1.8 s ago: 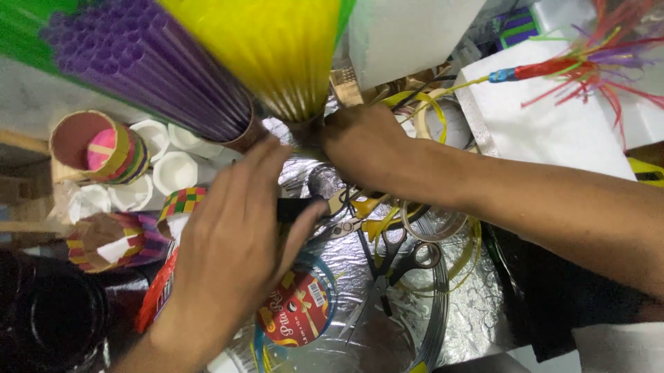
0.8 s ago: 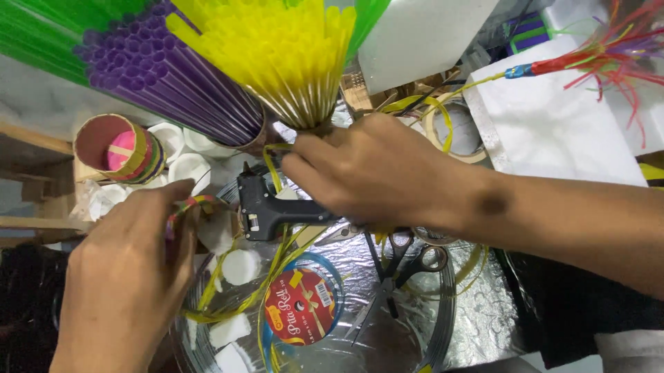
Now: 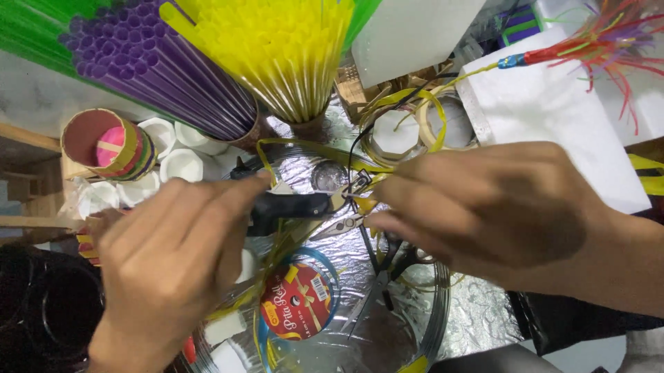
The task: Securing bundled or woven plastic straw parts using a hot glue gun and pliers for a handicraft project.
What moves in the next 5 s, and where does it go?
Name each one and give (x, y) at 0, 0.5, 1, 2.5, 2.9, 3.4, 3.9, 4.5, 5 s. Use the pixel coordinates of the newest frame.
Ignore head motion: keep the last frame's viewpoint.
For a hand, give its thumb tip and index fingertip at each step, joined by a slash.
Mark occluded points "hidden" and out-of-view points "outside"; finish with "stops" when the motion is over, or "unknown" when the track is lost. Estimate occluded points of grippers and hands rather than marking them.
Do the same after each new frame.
yellow-handled pliers: (356, 218) (356, 218) (360, 213) (356, 196) (364, 187) (364, 193) (361, 193) (360, 205) (377, 205)
long thin metal wire: hidden (254, 187) (265, 146) (267, 145) (288, 159) (321, 179) (331, 191) (326, 203) (350, 214)
left hand: (232, 198)/(262, 179) (200, 200)/(239, 176) (220, 182)/(242, 150) (227, 170)/(234, 155) (252, 181)/(257, 163) (288, 191)/(283, 188) (302, 203)/(301, 192) (306, 213)/(304, 198) (323, 225)/(312, 214)
right hand: (384, 220)/(392, 196) (402, 221)/(376, 213) (401, 226)/(388, 209) (368, 236)/(349, 213) (369, 233)/(372, 214) (368, 237)/(373, 211) (360, 245)/(369, 210) (352, 252)/(367, 219) (394, 241)/(363, 174)

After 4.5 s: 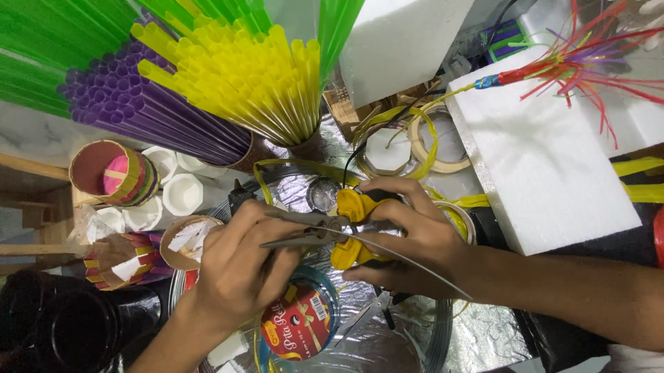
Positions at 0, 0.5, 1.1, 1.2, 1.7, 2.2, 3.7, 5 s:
yellow-handled pliers: (349, 229) (363, 229) (369, 222) (371, 221) (388, 225) (383, 224) (378, 230) (378, 247)
long thin metal wire: (316, 228) (340, 238) (367, 237) (369, 234) (311, 224) (352, 230) (340, 236) (346, 263)
left hand: (297, 238)/(295, 223) (314, 250)/(303, 240) (362, 265)/(373, 219) (329, 251)/(369, 221) (266, 224)/(273, 221) (336, 226)/(323, 229) (326, 247)/(327, 232) (326, 281)/(333, 247)
right hand: (346, 274)/(359, 241) (383, 264)/(355, 196) (386, 267)/(366, 200) (398, 249)/(367, 200) (382, 235)/(385, 161) (388, 239)/(389, 160) (378, 246)/(396, 238) (382, 253)/(383, 245)

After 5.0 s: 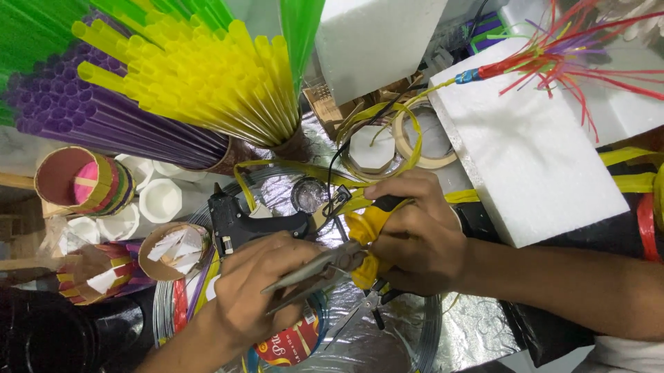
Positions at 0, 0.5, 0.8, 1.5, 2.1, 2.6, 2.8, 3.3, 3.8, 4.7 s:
yellow-handled pliers: (363, 249) (365, 258) (369, 254) (355, 237) (363, 284) (362, 266) (362, 263) (359, 254) (359, 245) (351, 307)
long thin metal wire: (330, 267) (335, 279) (338, 276) (335, 247) (346, 315) (334, 291) hidden hidden hidden hidden
left hand: (308, 287)/(316, 251) (309, 297)/(320, 263) (306, 306)/(314, 262) (366, 268)/(344, 244) (374, 291)/(345, 333) (359, 279)/(364, 301) (354, 270)/(368, 286) (345, 265)/(354, 278) (337, 262)/(343, 270) (275, 242)/(268, 232)
right hand: (367, 255)/(368, 246) (377, 245)/(387, 244) (390, 244)/(401, 239) (353, 240)/(352, 212) (366, 258)/(358, 244) (358, 258)/(364, 238) (358, 261)/(364, 236) (370, 224)/(368, 221) (362, 213)/(361, 214) (368, 305)/(351, 279)

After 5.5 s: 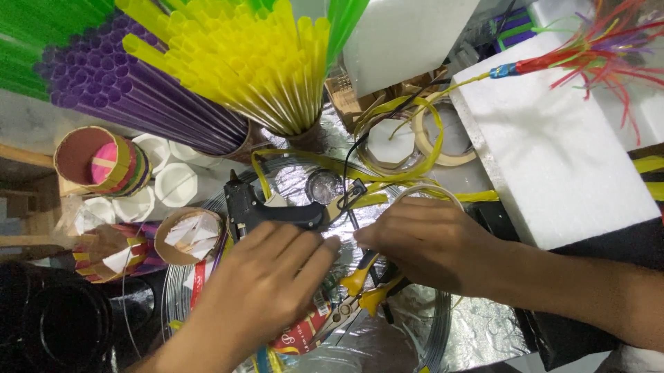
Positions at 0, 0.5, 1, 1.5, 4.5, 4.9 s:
multicolored straw flower on a stem: (534, 64) (534, 64) (534, 64) (539, 86) (382, 198) (371, 188)
left hand: (320, 251)/(328, 246) (199, 269)/(170, 269) (397, 201)/(385, 174) (399, 134)/(423, 129) (334, 241)/(331, 227) (337, 233)/(331, 218)
right hand: (373, 240)/(363, 246) (367, 254)/(374, 258) (463, 179)/(480, 175) (493, 153)/(501, 137) (361, 225)/(373, 210) (357, 216)/(371, 203)

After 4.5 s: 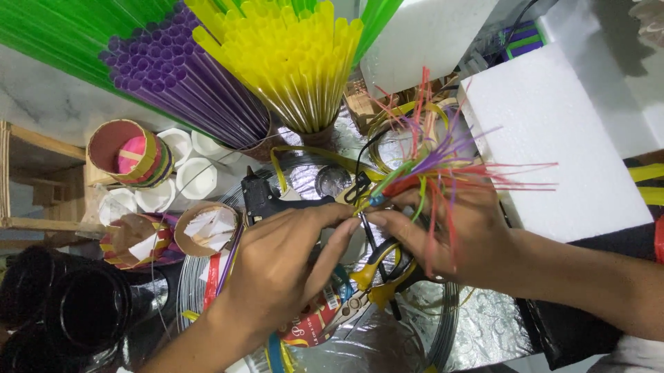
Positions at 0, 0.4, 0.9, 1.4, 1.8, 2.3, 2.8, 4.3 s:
multicolored straw flower on a stem: (397, 188) (388, 177) (390, 186) (389, 189) (384, 175) (389, 183) (386, 184) (381, 183)
left hand: (352, 227)/(349, 214) (354, 221)/(349, 206) (352, 221)/(351, 210) (351, 216)/(353, 207) (348, 215)/(349, 205) (351, 220)/(342, 211) (348, 219)/(345, 207) (345, 213)/(344, 203)
right hand: (374, 217)/(386, 203) (372, 207)/(385, 195) (378, 217)/(382, 191) (384, 214)/(377, 196) (377, 225)/(370, 190) (385, 226)/(383, 200) (397, 231)/(372, 203) (410, 230)/(371, 209)

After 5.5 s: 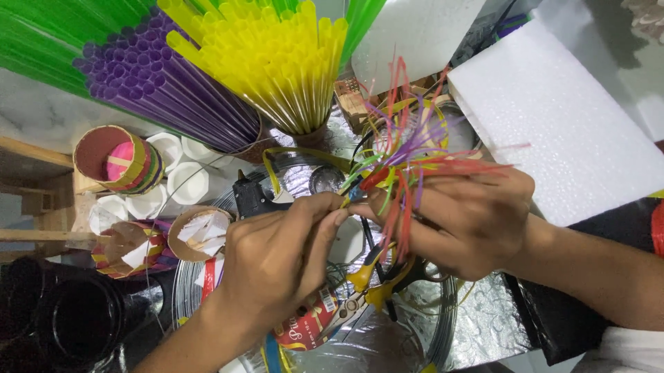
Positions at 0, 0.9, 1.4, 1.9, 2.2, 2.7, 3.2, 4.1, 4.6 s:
multicolored straw flower on a stem: (372, 180) (374, 188) (376, 192) (375, 191) (373, 189) (377, 183) (382, 186) (375, 182) (386, 174)
left hand: (337, 214)/(335, 205) (336, 218)/(335, 213) (338, 220)/(340, 209) (341, 224)/(338, 217) (340, 219)/(339, 215) (343, 219)/(336, 211) (348, 217)/(341, 207) (340, 205)/(337, 227) (350, 239)/(340, 224)
right hand: (371, 222)/(370, 205) (408, 233)/(359, 213) (411, 236)/(360, 214) (408, 243)/(366, 215) (392, 235)/(372, 214) (369, 226)/(388, 215) (363, 211)/(369, 212) (369, 215)/(360, 212) (381, 235)/(377, 222)

